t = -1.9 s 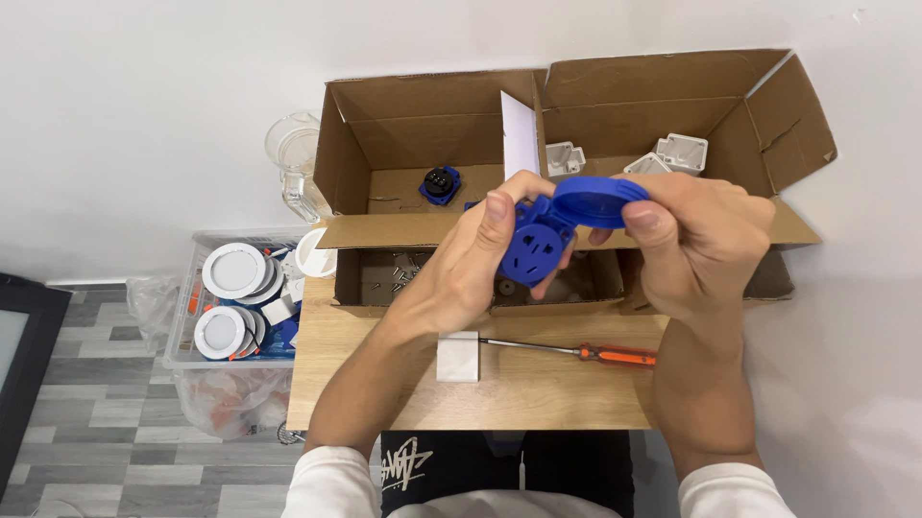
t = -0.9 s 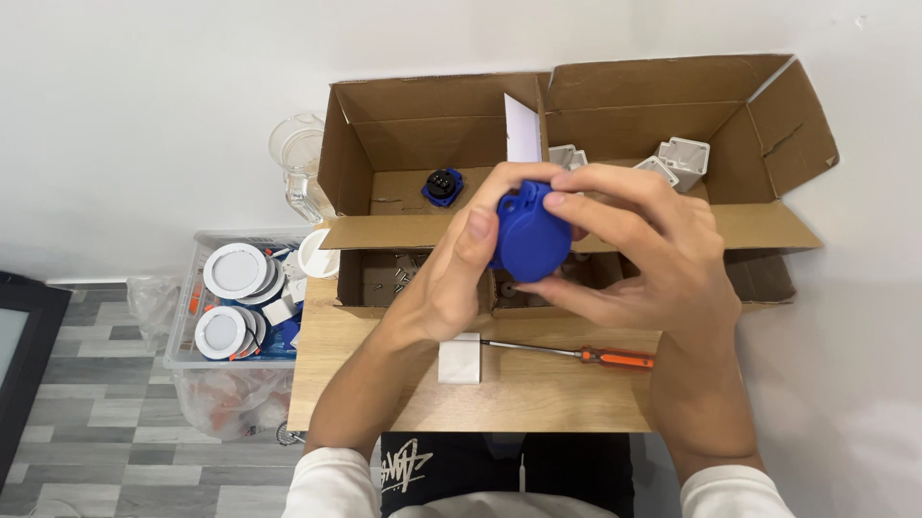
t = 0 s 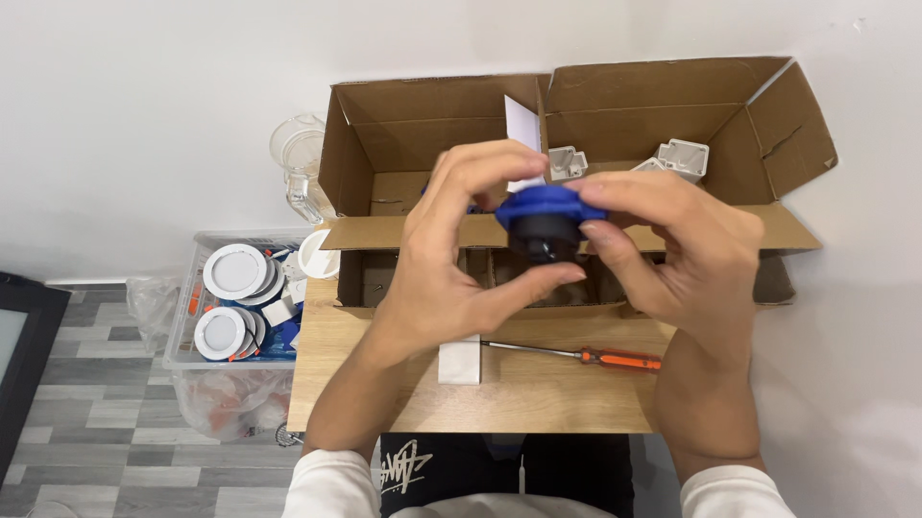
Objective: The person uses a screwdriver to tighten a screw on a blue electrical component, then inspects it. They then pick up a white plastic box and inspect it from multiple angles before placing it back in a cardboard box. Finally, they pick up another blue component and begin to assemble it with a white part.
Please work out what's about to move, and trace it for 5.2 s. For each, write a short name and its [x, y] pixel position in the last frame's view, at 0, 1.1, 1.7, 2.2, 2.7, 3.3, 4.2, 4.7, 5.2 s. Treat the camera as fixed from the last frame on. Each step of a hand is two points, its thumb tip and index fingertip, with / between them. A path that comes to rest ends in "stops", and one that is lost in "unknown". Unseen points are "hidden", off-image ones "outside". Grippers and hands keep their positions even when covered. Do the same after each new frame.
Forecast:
blue socket with flip lid: [547, 222] [556, 224] [560, 245] [555, 234] [556, 232] [558, 235] [548, 236] stops
left hand: [580, 272]/[538, 170] [564, 256]/[534, 203] [549, 287]/[541, 177] [564, 285]/[542, 191] [556, 276]/[545, 195] [554, 274]/[546, 211] [557, 281]/[548, 195] [551, 275]/[550, 190] [548, 275]/[549, 175]
right hand: [588, 213]/[590, 192] [557, 261]/[575, 172] [552, 289]/[573, 223] [555, 278]/[608, 195] [568, 283]/[589, 182] [571, 273]/[585, 195] [557, 253]/[586, 185] [553, 253]/[580, 182] [551, 269]/[581, 193]

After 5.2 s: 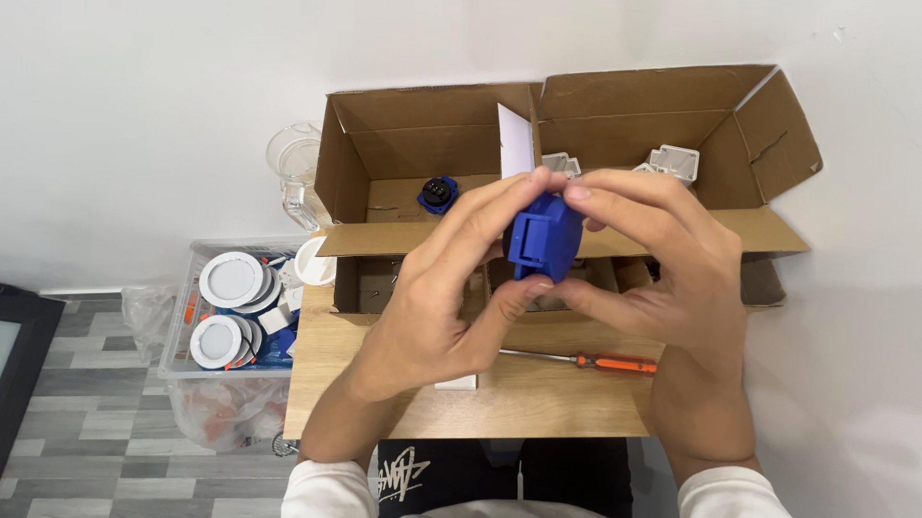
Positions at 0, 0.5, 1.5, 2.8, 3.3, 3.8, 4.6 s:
blue socket with flip lid: [545, 237] [528, 230] [523, 258] [521, 262] [489, 254] [398, 171] hidden
left hand: [543, 277]/[543, 180] [487, 193]/[561, 158] [469, 198]/[566, 274] [542, 266]/[538, 218] [503, 288]/[503, 245] [430, 192]/[409, 115] [417, 206]/[423, 189]
right hand: [546, 272]/[575, 197] [531, 248]/[559, 207] [620, 217]/[597, 258] [576, 241]/[575, 206] [537, 252]/[547, 228] [465, 338]/[465, 293] [451, 400]/[428, 354]

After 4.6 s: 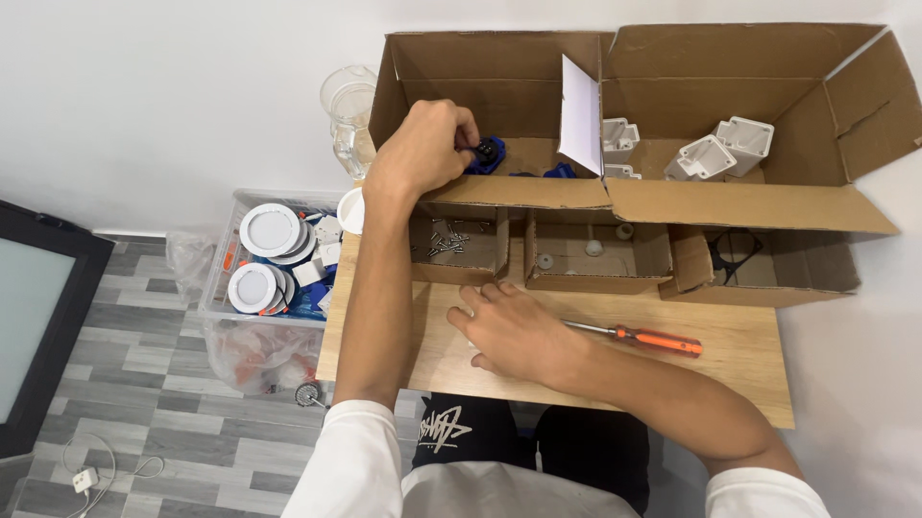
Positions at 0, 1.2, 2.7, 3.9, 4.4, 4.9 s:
white plastic junction box: hidden [698, 257] [641, 287] [633, 298] stops
left hand: [465, 163]/[473, 146] [651, 353]/[667, 140] [605, 363]/[625, 195] [603, 383]/[631, 216] [605, 385]/[633, 219] [594, 384]/[629, 221]
right hand: [480, 363]/[461, 316] [674, 343]/[764, 196] [657, 318]/[702, 289] [655, 301]/[701, 302] [650, 296]/[698, 306] [647, 298]/[690, 311]

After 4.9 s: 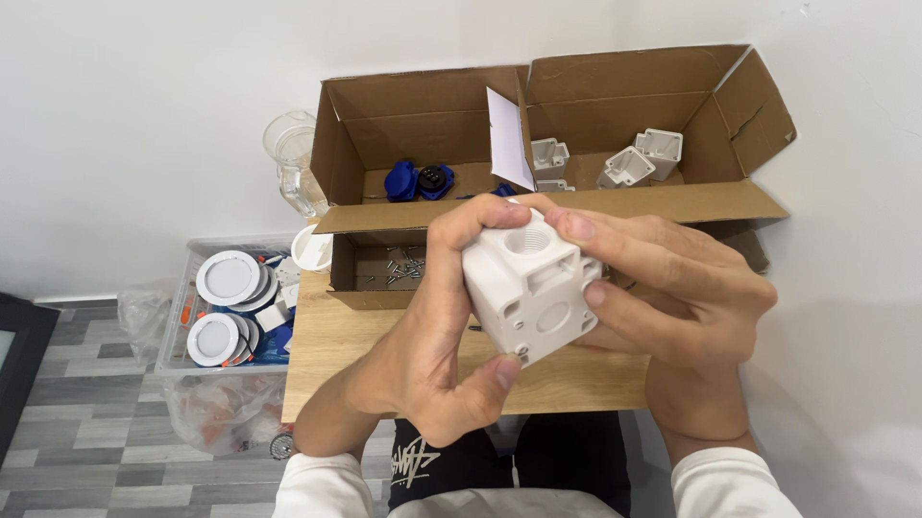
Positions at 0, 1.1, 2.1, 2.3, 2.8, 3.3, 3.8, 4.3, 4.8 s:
white plastic junction box: [532, 285] [511, 272] [514, 250] [514, 253] [514, 257] [513, 259] [514, 259] [514, 257] [499, 251]
left hand: [509, 364]/[520, 218] [500, 352]/[490, 202] [520, 333]/[479, 189] [522, 339]/[480, 194] [524, 343]/[483, 201] [519, 347]/[481, 207] [522, 345]/[481, 203] [520, 341]/[479, 200] [502, 332]/[459, 189]
right hand: [560, 286]/[594, 292] [661, 311]/[667, 295] [548, 307]/[547, 171] [547, 313]/[549, 173] [546, 315]/[552, 185] [538, 322]/[551, 188] [544, 319]/[555, 186] [622, 301]/[583, 162] [636, 207]/[661, 180]

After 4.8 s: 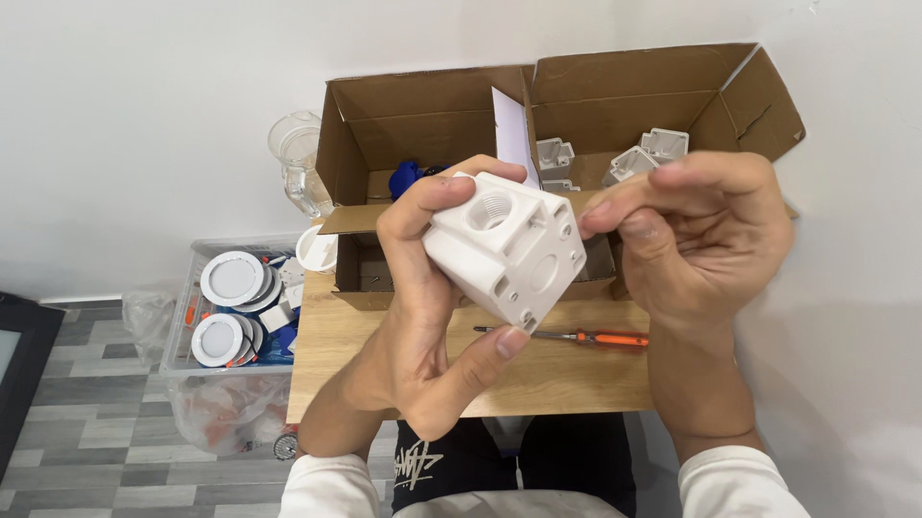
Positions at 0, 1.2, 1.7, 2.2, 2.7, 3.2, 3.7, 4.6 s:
white plastic junction box: [506, 252] [531, 226] [507, 231] [525, 230] [522, 228] [515, 236] [515, 248] [510, 250]
left hand: [509, 333]/[466, 190] [556, 287]/[467, 156] [519, 245]/[510, 205] [504, 251]/[486, 201] [509, 243]/[487, 214] [516, 262]/[516, 254] [515, 270]/[522, 266] [530, 276]/[505, 253]
right hand: [643, 208]/[668, 179] [599, 271]/[612, 175] [555, 266]/[569, 225] [557, 280]/[586, 183] [537, 277]/[597, 223] [534, 253]/[582, 212] [549, 252]/[576, 231] [547, 231]/[561, 236]

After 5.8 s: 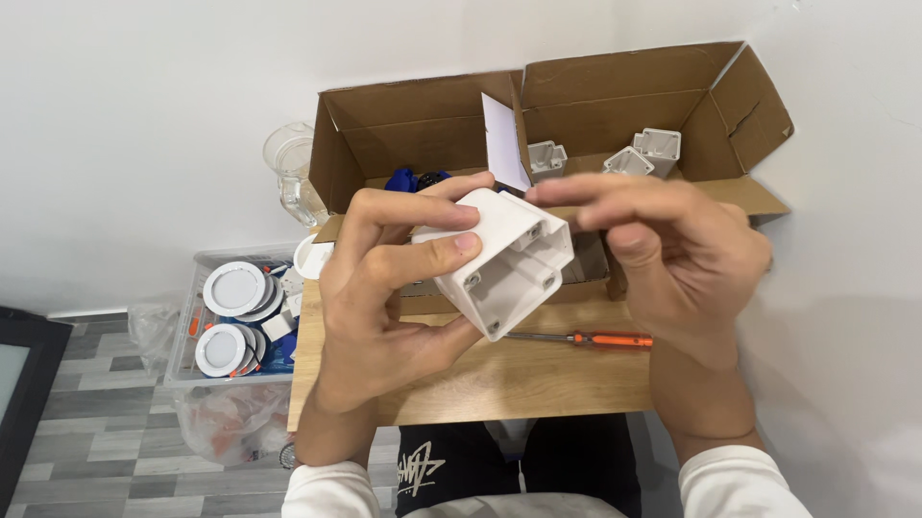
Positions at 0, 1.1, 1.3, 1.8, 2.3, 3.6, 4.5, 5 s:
white plastic junction box: [498, 263] [531, 292] [533, 296] [567, 285] [561, 280] [555, 284] [556, 287] [547, 277]
left hand: [519, 293]/[467, 250] [549, 257]/[539, 249] [545, 258]/[540, 257] [573, 284]/[540, 265] [551, 269]/[532, 275] [560, 275]/[520, 285] [553, 275]/[525, 286] [535, 269]/[503, 295]
right hand: [628, 231]/[588, 218] [552, 275]/[506, 247] [557, 281]/[510, 254] [564, 283]/[558, 176] [545, 289]/[528, 200] [549, 289]/[517, 204] [539, 288]/[514, 211] [541, 297]/[520, 202]

